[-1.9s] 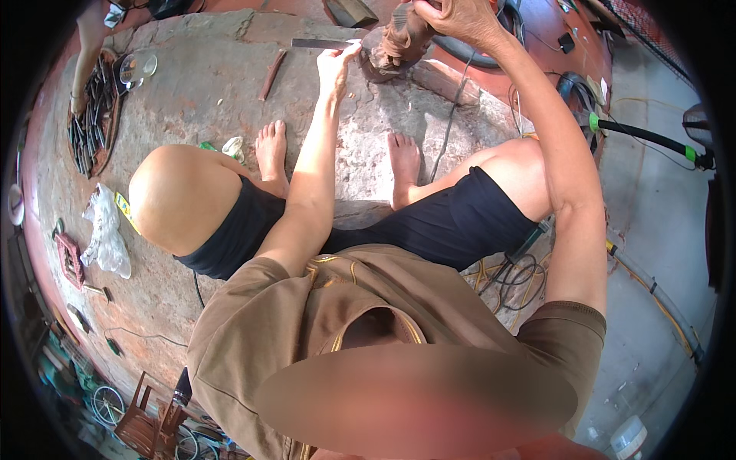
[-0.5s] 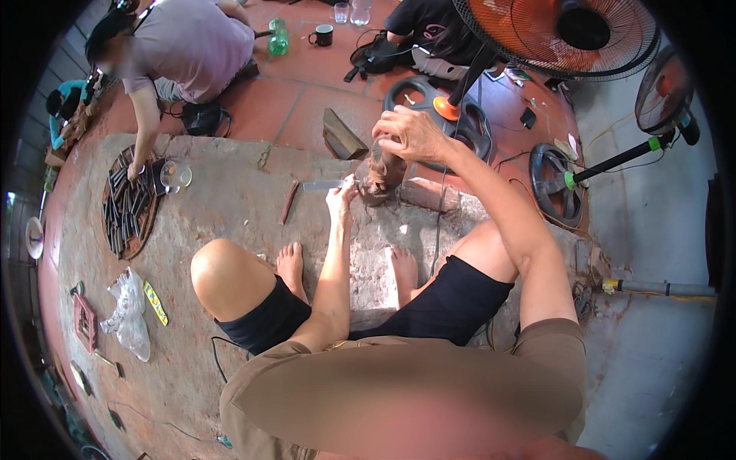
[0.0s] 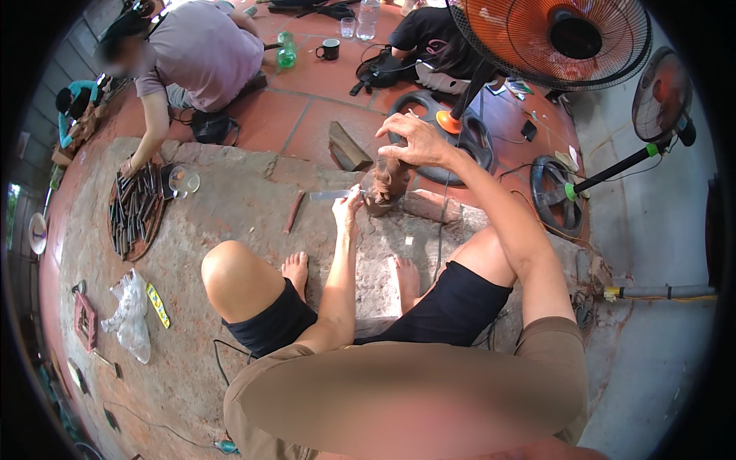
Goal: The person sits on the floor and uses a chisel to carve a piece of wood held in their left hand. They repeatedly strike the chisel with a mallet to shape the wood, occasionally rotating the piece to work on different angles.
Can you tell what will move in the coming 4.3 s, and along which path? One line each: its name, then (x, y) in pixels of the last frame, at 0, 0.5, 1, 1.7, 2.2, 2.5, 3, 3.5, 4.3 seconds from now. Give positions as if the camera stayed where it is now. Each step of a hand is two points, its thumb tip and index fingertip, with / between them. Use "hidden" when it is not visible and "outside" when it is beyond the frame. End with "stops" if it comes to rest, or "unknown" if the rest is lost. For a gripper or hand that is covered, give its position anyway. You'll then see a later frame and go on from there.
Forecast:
right hand: (385, 154)/(384, 137) (385, 124)/(382, 122) (385, 132)/(383, 130) (366, 145)/(361, 143) (376, 139)/(377, 135) (366, 148)/(369, 141) stops

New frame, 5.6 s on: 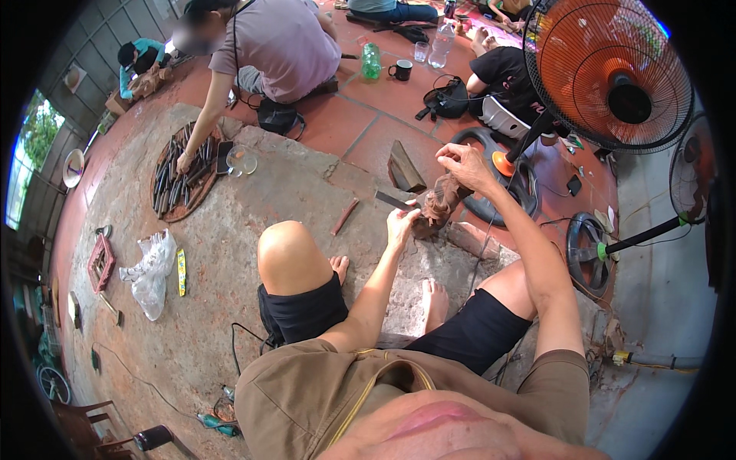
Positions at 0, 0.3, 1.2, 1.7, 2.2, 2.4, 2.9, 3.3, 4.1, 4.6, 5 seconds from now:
right hand: (441, 159)/(441, 157) (439, 160)/(440, 156) (436, 168)/(436, 163) (440, 174)/(440, 167) (446, 180)/(445, 166) (448, 182)/(447, 164) (445, 179)/(448, 157) (443, 169)/(445, 152) (444, 169)/(444, 156) (443, 176)/(443, 160) (443, 178)/(442, 162)

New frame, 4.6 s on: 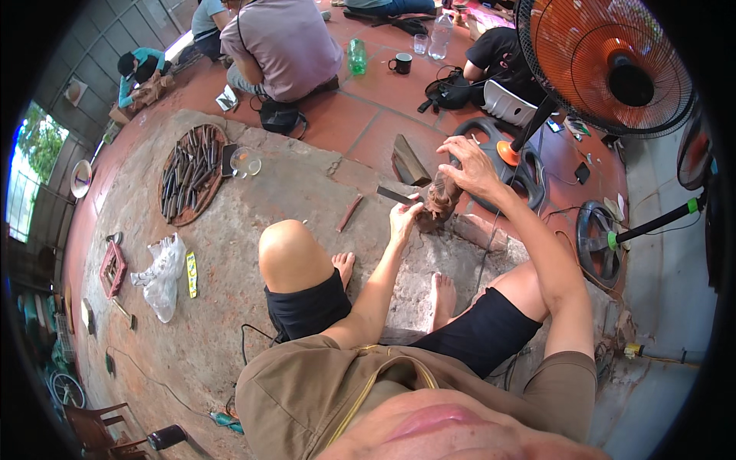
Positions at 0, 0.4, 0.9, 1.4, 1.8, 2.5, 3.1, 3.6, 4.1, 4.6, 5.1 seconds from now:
right hand: (445, 168)/(445, 152) (445, 171)/(444, 154) (441, 166)/(441, 152) (439, 164)/(439, 152) (433, 159)/(432, 152) (431, 156)/(435, 150) (435, 160)/(437, 153) stops

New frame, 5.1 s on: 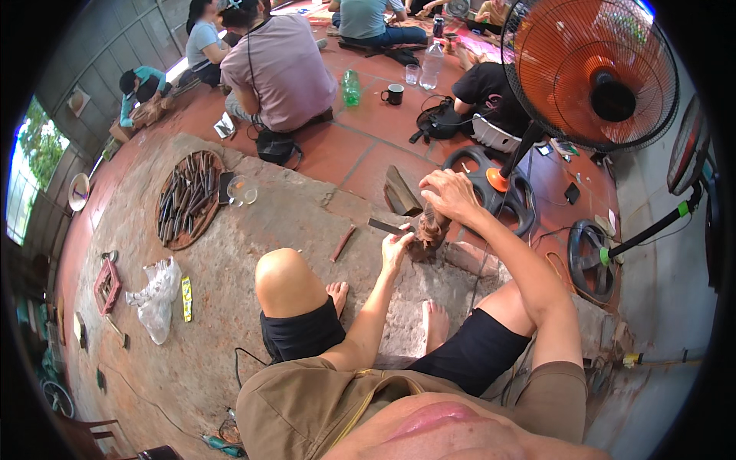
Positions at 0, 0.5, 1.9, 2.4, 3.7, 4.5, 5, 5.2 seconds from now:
carved wooden figure: (430, 230) (431, 232) (439, 201) (439, 201) (435, 229) stops
left hand: (413, 235)/(410, 224) (410, 234)/(407, 223) (403, 233)/(401, 226) (407, 232)/(403, 227) (407, 236)/(403, 228) (403, 233)/(397, 235) (407, 236)/(404, 228) (406, 237)/(403, 228)
right hand: (427, 195)/(427, 188) (421, 195)/(423, 188) outside (248, 286)/(246, 285) (435, 177)/(439, 181) (434, 181)/(433, 184) stops

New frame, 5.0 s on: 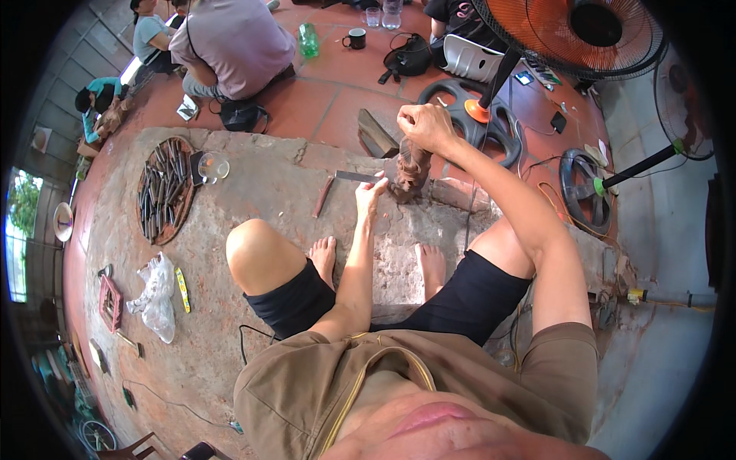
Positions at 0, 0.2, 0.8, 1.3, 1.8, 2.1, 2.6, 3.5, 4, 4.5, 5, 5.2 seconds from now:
left hand: (386, 180)/(381, 171) (385, 180)/(380, 171) (385, 179)/(382, 172) (384, 177)/(382, 174) (383, 177)/(380, 183) (385, 180)/(381, 174) (390, 179)/(385, 183) (393, 184)/(390, 179) (394, 185)/(390, 184) (385, 179)/(381, 184) (386, 178)/(383, 176) (386, 179)/(384, 176)
right hand: (403, 118)/(403, 120) (401, 119)/(401, 120) (401, 121)/(403, 121) (407, 131)/(405, 112) (411, 138)/(416, 108) (414, 138)/(413, 118) (421, 139)/(417, 125) (429, 135)/(417, 125) (412, 122)/(413, 114) (411, 123)/(412, 118) stops

